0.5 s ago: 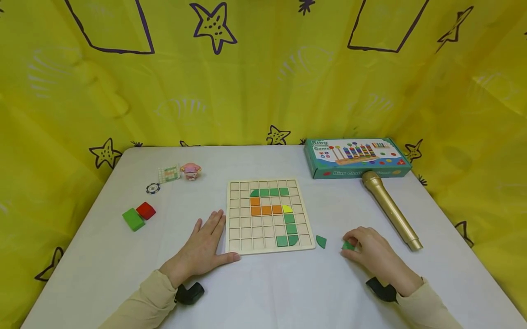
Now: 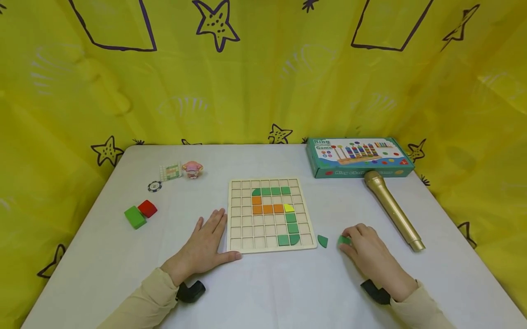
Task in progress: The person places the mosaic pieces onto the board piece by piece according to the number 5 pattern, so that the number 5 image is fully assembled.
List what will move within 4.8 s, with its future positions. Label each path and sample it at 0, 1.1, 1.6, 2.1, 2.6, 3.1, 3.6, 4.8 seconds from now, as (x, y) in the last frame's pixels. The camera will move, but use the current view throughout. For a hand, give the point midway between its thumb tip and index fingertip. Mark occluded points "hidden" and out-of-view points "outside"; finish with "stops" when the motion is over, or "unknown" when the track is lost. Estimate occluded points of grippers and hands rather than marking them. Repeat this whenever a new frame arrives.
green square mosaic tile: (343, 241) (270, 241) stops
green quarter-circle mosaic tile: (323, 240) (323, 240) (323, 240) (322, 239) (260, 241) stops
green square mosaic tile: hidden (372, 244) (372, 244) (372, 244) (372, 244) (372, 244) hidden (264, 232)
right hand: (344, 244) (277, 245) (319, 234) (324, 241) (267, 247) (264, 247) (347, 235) (273, 235)

